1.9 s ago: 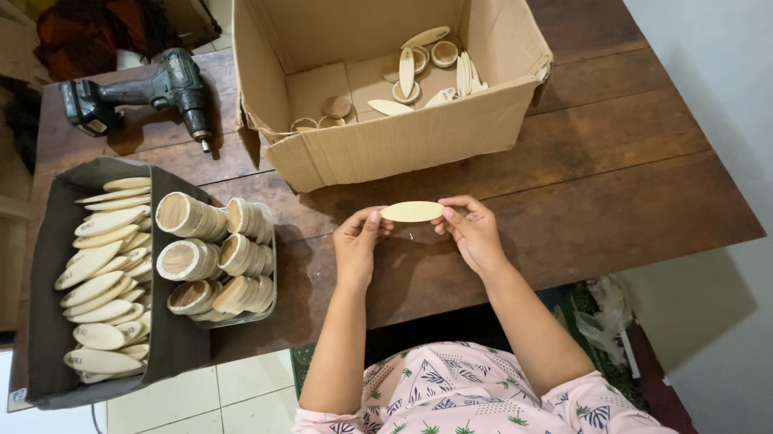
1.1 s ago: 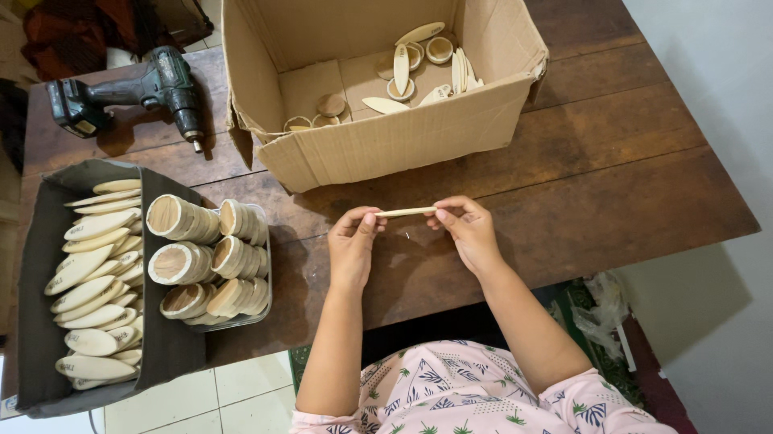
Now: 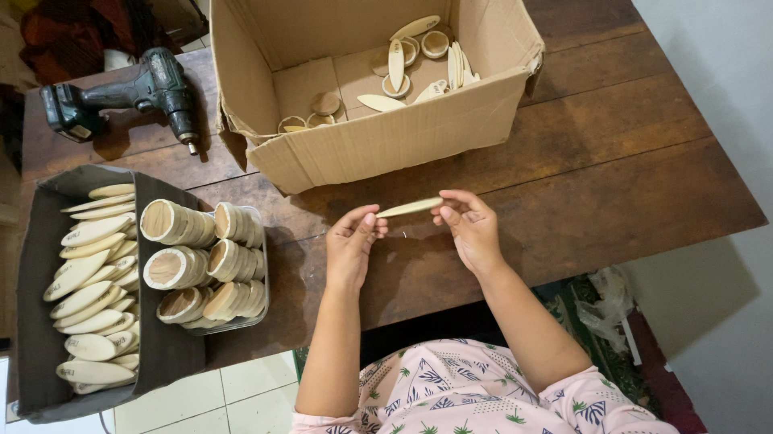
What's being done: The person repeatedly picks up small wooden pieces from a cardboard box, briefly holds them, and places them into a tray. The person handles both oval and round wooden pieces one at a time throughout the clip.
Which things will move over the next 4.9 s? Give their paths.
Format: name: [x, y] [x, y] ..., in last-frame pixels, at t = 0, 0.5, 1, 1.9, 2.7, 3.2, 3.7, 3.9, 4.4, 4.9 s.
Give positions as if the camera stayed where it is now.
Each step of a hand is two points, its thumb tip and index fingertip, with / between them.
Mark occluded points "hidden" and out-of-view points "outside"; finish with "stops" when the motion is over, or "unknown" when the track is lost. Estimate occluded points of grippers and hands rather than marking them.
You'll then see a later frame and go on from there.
oval wooden surfboard piece: [409, 207] [411, 208] [418, 212] [156, 339] [91, 340] stops
left hand: [372, 216]/[376, 206] [386, 221]/[389, 216] [382, 215]/[381, 212] [58, 390]/[63, 385] outside [391, 178]/[398, 172] [368, 49]/[371, 53] [353, 86]/[356, 93] [347, 134]/[346, 138] [367, 142]/[369, 132]
right hand: [441, 209]/[442, 194] [426, 217]/[427, 200] [421, 219]/[419, 205] [451, 214]/[440, 210] [457, 211]/[447, 207] [452, 181]/[436, 184] [403, 65]/[402, 72] [389, 89]/[393, 91] [398, 107]/[392, 109] [407, 121]/[406, 118]

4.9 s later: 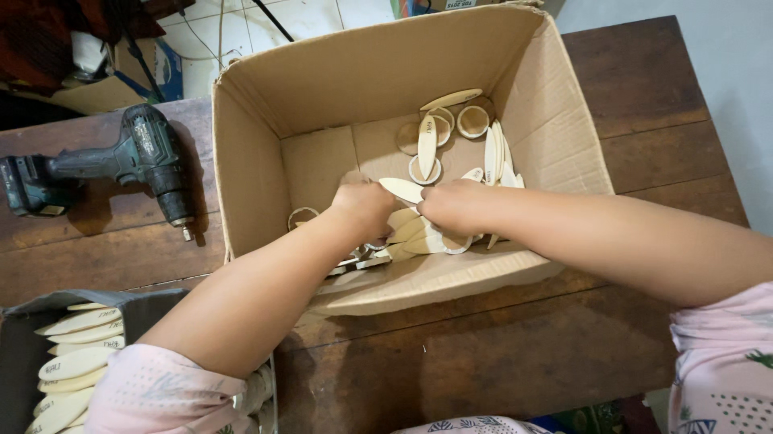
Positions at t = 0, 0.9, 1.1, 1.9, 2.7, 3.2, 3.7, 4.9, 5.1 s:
oval wooden surfboard piece: hidden [438, 177] [467, 224] [428, 315] [424, 321] [425, 320] [430, 322] [450, 326] [452, 353]
left hand: [389, 232]/[390, 215] [414, 219]/[421, 194] [465, 302]/[459, 262] [396, 350]/[399, 333] [397, 357]/[400, 343] [393, 357]/[398, 344] [399, 365]/[402, 345] [426, 382]/[431, 373] [438, 393]/[436, 365]
right hand: [438, 223]/[436, 216] [490, 215]/[486, 190] [535, 278]/[539, 251] [467, 348]/[465, 332] [462, 356]/[458, 338] [468, 358]/[466, 343] [474, 354]/[471, 339] [462, 348]/[465, 327] [446, 369]/[443, 354]

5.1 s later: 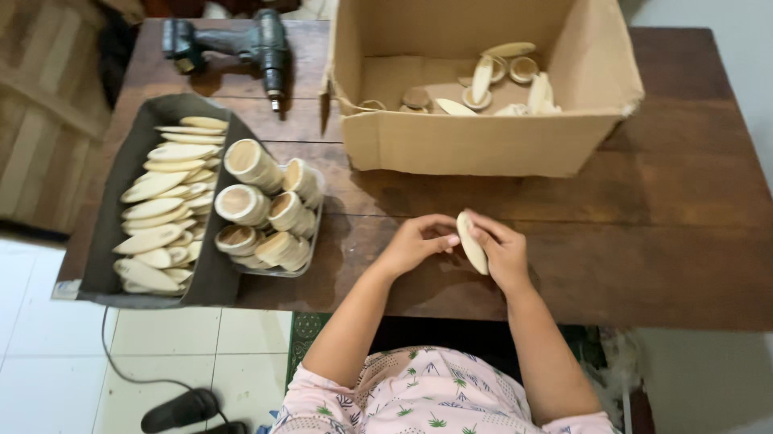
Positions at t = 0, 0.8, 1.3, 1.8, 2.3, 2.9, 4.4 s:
oval wooden surfboard piece: [472, 242] [284, 248] [162, 204] [142, 195] stops
left hand: [458, 242]/[461, 223] [238, 248]/[226, 237] [116, 205]/[94, 192] [138, 205]/[124, 189] [483, 128]/[494, 113] [451, 66]/[455, 68] [444, 100]/[434, 105]
right hand: [469, 228]/[469, 214] [498, 217]/[478, 220] [484, 216]/[467, 221] [481, 222]/[467, 225] [530, 186]/[511, 189] [511, 77]/[508, 76] [506, 108]/[498, 106]

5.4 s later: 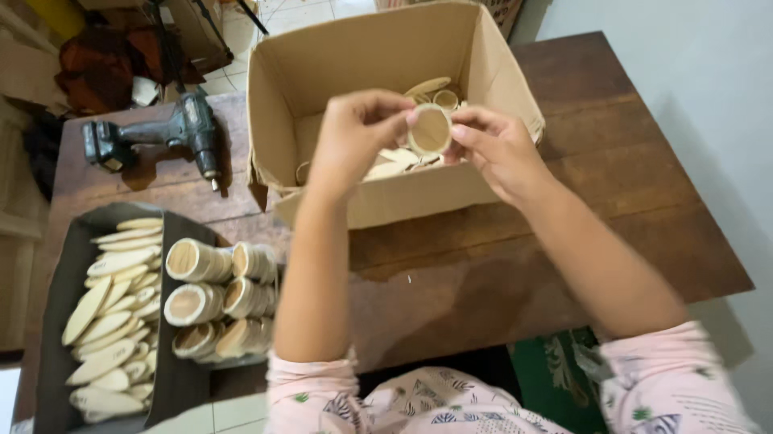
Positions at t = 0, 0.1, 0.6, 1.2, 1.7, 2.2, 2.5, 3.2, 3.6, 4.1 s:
round wooden disc: [429, 129] [431, 172] [414, 269] stops
left hand: [415, 123]/[416, 104] [412, 163]/[414, 151] [400, 272]/[399, 259] [395, 272]/[396, 254] [393, 270]/[392, 254] [391, 270]/[392, 257] [390, 269]/[392, 257] [388, 266]/[407, 258] [388, 267]/[409, 253] [392, 277]/[405, 252]
right hand: [452, 130]/[448, 117] [454, 166]/[452, 150] [430, 267]/[426, 257] [428, 269]/[425, 259] [423, 279]/[425, 264] [418, 283]/[420, 270] [416, 285]/[417, 272] [417, 282]/[418, 272] [419, 282]/[418, 279] [428, 279]/[424, 278]

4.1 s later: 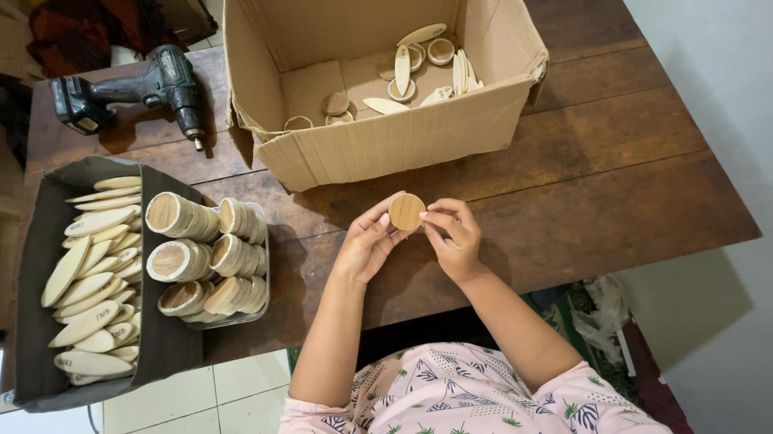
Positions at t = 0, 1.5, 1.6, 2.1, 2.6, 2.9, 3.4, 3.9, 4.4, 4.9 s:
round wooden disc: [406, 211] [379, 231] [349, 237] [296, 242] [222, 213] [227, 217] stops
left hand: [387, 217]/[400, 192] [382, 253]/[353, 225] [352, 256]/[317, 232] [265, 256]/[288, 232] [381, 272]/[382, 265] [379, 275]/[384, 271] [379, 276]/[381, 275] [415, 253]/[425, 236] [367, 67]/[373, 60] [345, 145]/[349, 136]
right hand: [425, 218]/[421, 215] [436, 210]/[425, 210] [422, 219]/[415, 214] [280, 241]/[276, 233] [208, 210]/[203, 211] [220, 216]/[211, 217] [223, 220]/[213, 219] [400, 167]/[391, 164] [398, 69]/[404, 70] [389, 97]/[384, 100]

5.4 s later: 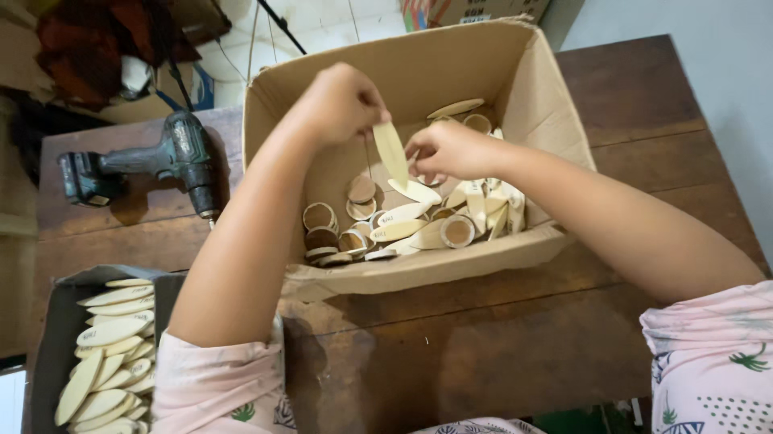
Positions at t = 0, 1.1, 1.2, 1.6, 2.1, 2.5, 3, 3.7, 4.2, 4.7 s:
oval wooden surfboard piece: [390, 152] [437, 318] [431, 323] [426, 325] [423, 326] [421, 332] [426, 337] [422, 339] [431, 336] [433, 341]
left hand: [386, 119]/[383, 124] [402, 325]/[398, 320] [395, 327]/[396, 320] [389, 331]/[395, 320] [388, 333]/[394, 321] [382, 327]/[388, 314] [394, 341]/[397, 330] [385, 334]/[390, 318] [394, 334]/[400, 333] [396, 335]/[400, 341]
right hand: [417, 168]/[404, 166] [474, 318]/[474, 297] [465, 326]/[465, 306] [459, 328]/[460, 311] [458, 327]/[458, 313] [457, 343]/[456, 331] [461, 337]/[461, 327] [458, 348]/[459, 340] [469, 330]/[468, 328] [496, 317]/[476, 324]

